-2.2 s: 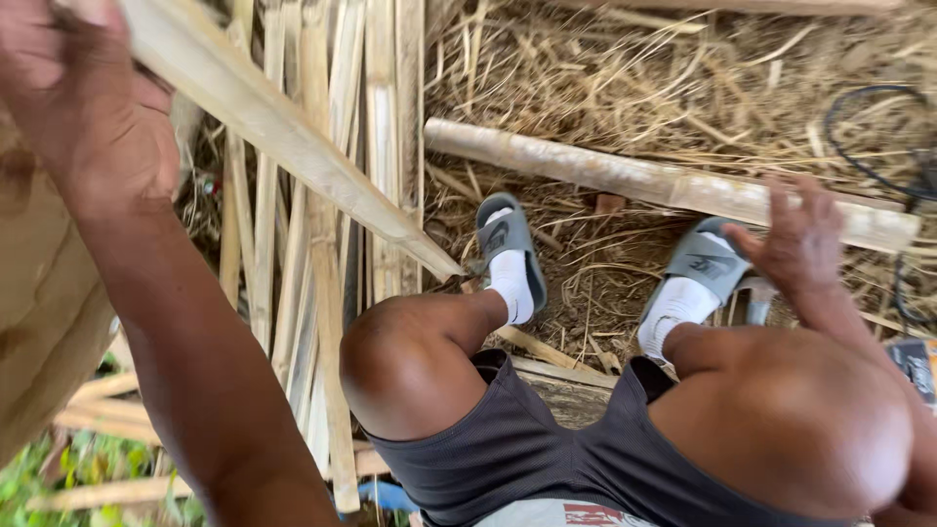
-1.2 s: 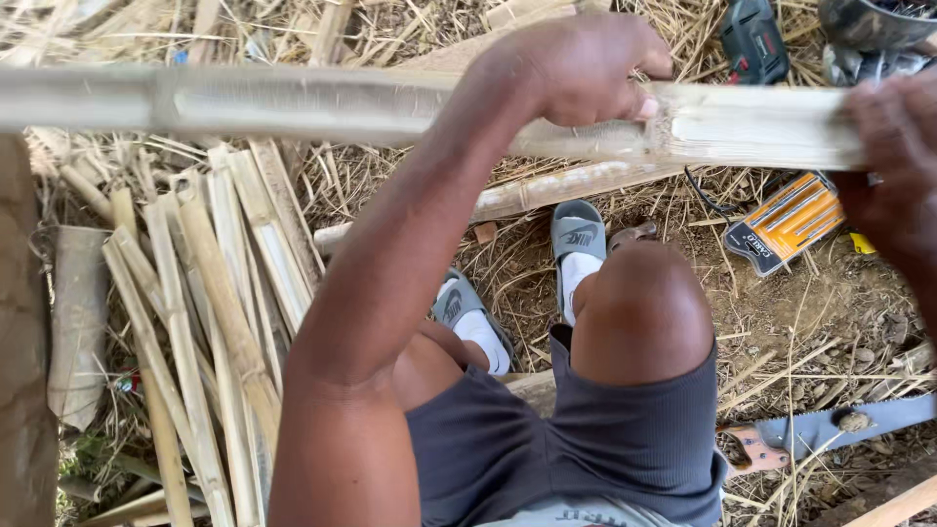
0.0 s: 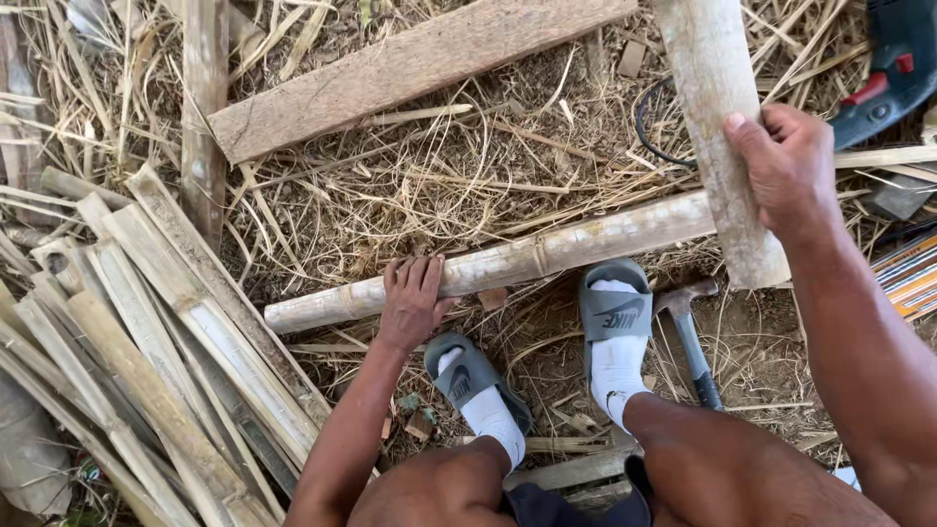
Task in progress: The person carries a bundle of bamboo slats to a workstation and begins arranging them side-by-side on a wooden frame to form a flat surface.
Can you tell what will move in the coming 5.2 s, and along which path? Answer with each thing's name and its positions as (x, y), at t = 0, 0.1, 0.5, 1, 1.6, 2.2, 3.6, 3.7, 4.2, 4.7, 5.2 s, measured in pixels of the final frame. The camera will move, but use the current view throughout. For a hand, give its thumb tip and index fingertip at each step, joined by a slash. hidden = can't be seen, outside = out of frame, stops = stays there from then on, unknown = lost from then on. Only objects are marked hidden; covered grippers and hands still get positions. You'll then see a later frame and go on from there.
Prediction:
wide white-mottled bamboo slat: (714, 117) (715, 116) (670, 127) (666, 108) (650, 109) (650, 109) (693, 32) (702, 35) (714, 33) (745, 19) (747, 40)
teal corded drill: (896, 66) (896, 66) (896, 66) (896, 66) (896, 66) outside outside stops
left hand: (454, 302)/(435, 255) (458, 303)/(439, 256) (456, 299)/(433, 254) (457, 306)/(440, 260) (456, 308)/(435, 258) (453, 308)/(434, 258) (460, 298)/(435, 241) (445, 211)/(416, 160) outside unknown
right hand: (732, 121)/(726, 136) (732, 126)/(724, 135) (685, 140)/(716, 137) (681, 215)/(739, 176) (748, 136)/(787, 115) (846, 123)/(859, 135) (693, 189)/(760, 121) (702, 190)/(766, 130) (708, 195)/(776, 138) (726, 196)/(794, 143) (729, 172)/(801, 115)

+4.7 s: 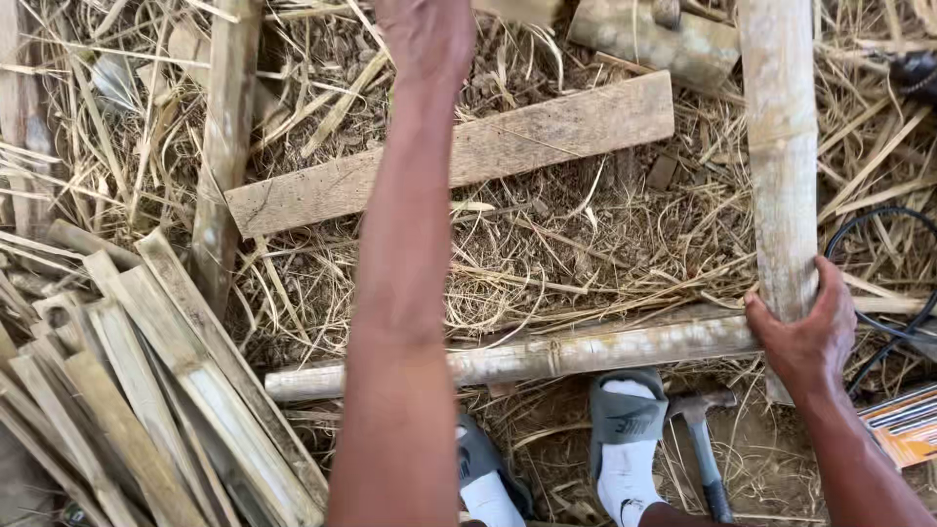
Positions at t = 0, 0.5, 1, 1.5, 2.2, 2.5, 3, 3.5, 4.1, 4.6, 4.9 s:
wide white-mottled bamboo slat: (780, 146) (782, 169) (766, 254) (707, 260) (700, 217) (717, 224) (730, 338) (730, 338) (719, 252) (827, 258) (788, 261)
flat wooden plank: (457, 154) (455, 152) (326, 209) (326, 209) (462, 149) (394, 192) outside outside (379, 403) (545, 279) (541, 281)
short bamboo offcut: (541, 54) (492, 46) hidden hidden hidden hidden hidden hidden hidden hidden hidden
right hand: (751, 313)/(825, 269) (755, 287)/(833, 241) (744, 307)/(795, 265) (706, 326)/(767, 276) (707, 324)/(771, 268) (721, 308)/(775, 251) (770, 327)/(845, 286) (813, 357)/(866, 331) (741, 387)/(818, 328) (847, 392)/(936, 345) (818, 406)/(890, 346)

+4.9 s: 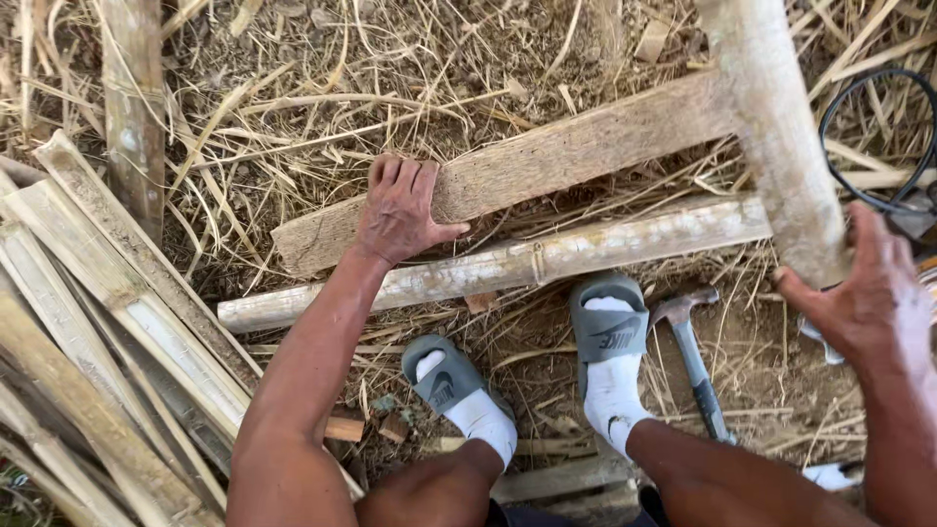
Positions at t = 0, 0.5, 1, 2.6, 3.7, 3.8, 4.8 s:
wide white-mottled bamboo slat: (772, 117) (703, 129) (710, 147) (725, 153) hidden hidden (549, 490)
yellowish bamboo slat: (80, 373) (80, 373) (80, 373) (80, 373) (80, 373) (80, 373) (189, 526)
flat wooden plank: (505, 173) (453, 173) stops
round bamboo pole: (512, 266) (512, 266) (500, 256) (498, 252) (474, 255) stops
left hand: (469, 235)/(427, 166) (490, 283)/(469, 215) (460, 290)/(458, 241) (448, 277)/(454, 231) (411, 326)/(378, 286) (366, 376)/(322, 350) outside
right hand: (783, 283)/(858, 214) (696, 270)/(770, 209) (698, 266)/(789, 204) (687, 252)/(786, 200) unknown

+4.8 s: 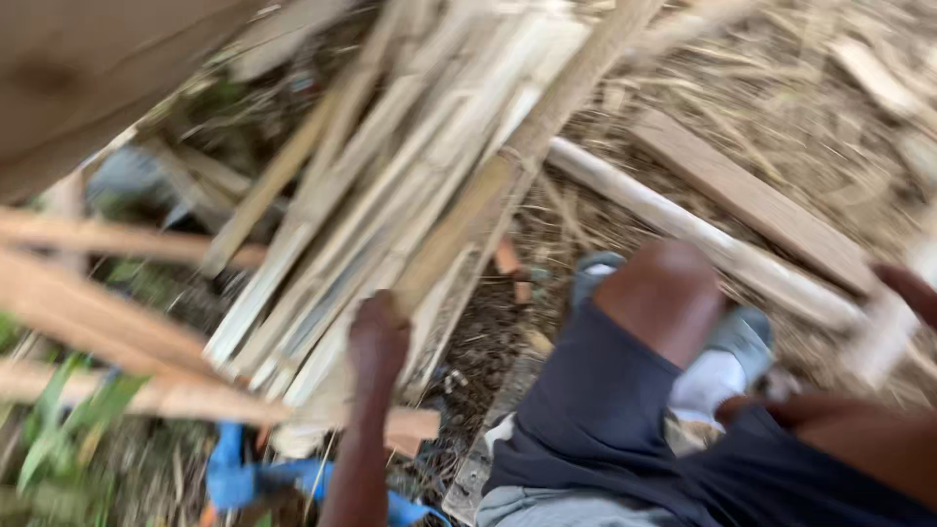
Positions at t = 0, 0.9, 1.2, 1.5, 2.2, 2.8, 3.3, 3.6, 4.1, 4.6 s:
yellowish bamboo slat: (512, 161) (913, 120) outside outside stops
wide tan bamboo slat: (476, 271) (476, 271) (476, 271) (476, 271) (597, 132) (760, 140) (904, 254) (902, 283) (900, 306) outside
left hand: (401, 317)/(389, 299) (411, 277)/(368, 234) (378, 275)/(359, 253) (404, 264)/(398, 262) (507, 243)/(488, 251) (729, 109)/(714, 58) (788, 235)/(780, 199) (770, 221)/(762, 185) (767, 207)/(757, 169) (762, 306)/(738, 314)

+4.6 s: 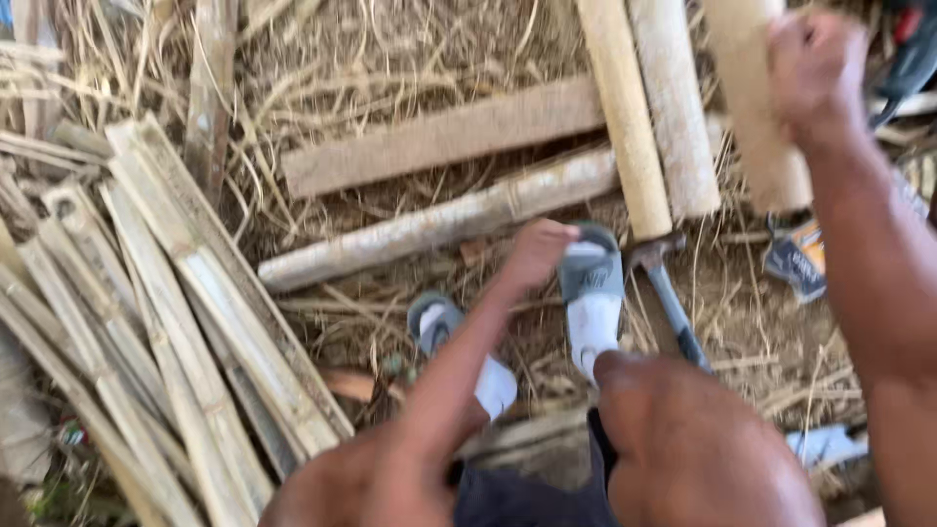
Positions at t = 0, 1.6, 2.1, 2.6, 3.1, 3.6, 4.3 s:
wide tan bamboo slat: (754, 95) (617, 258) (617, 258) (617, 258) (617, 258) (617, 258) (634, 74)
pale bamboo slat: (220, 300) (265, 359) (289, 338) (286, 348) (326, 130) (594, 60) (589, 93)
left hand: (578, 236)/(572, 248) (324, 423)/(300, 426) (395, 441)/(373, 450) (376, 424)/(377, 413) (357, 84)/(271, 31) (598, 39)/(548, 23) (600, 86)/(564, 50)

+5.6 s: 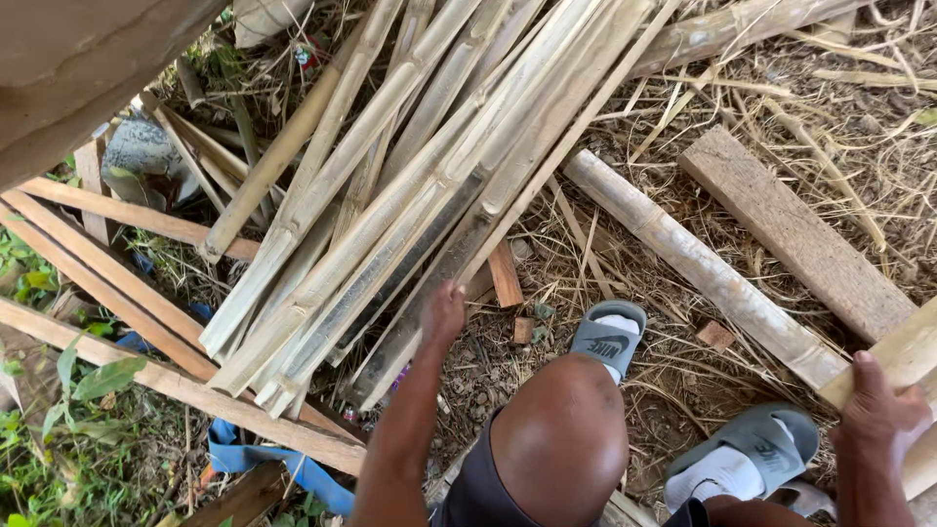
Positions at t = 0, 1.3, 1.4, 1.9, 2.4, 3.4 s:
yellowish bamboo slat: (896, 356) outside outside (884, 267) outside outside
narrow bamboo slat: (564, 146) (807, 234) (792, 240) (761, 262) (805, 231) outside
left hand: (462, 292)/(455, 287) (745, 284)/(725, 281) (709, 293)/(690, 294) (682, 314)/(683, 316) (715, 293)/(704, 259) (769, 183)/(754, 132)
right hand: (855, 364)/(866, 374) (797, 364)/(777, 376) (786, 363)/(762, 374) (748, 369)/(736, 371) (747, 362)/(730, 365) outside

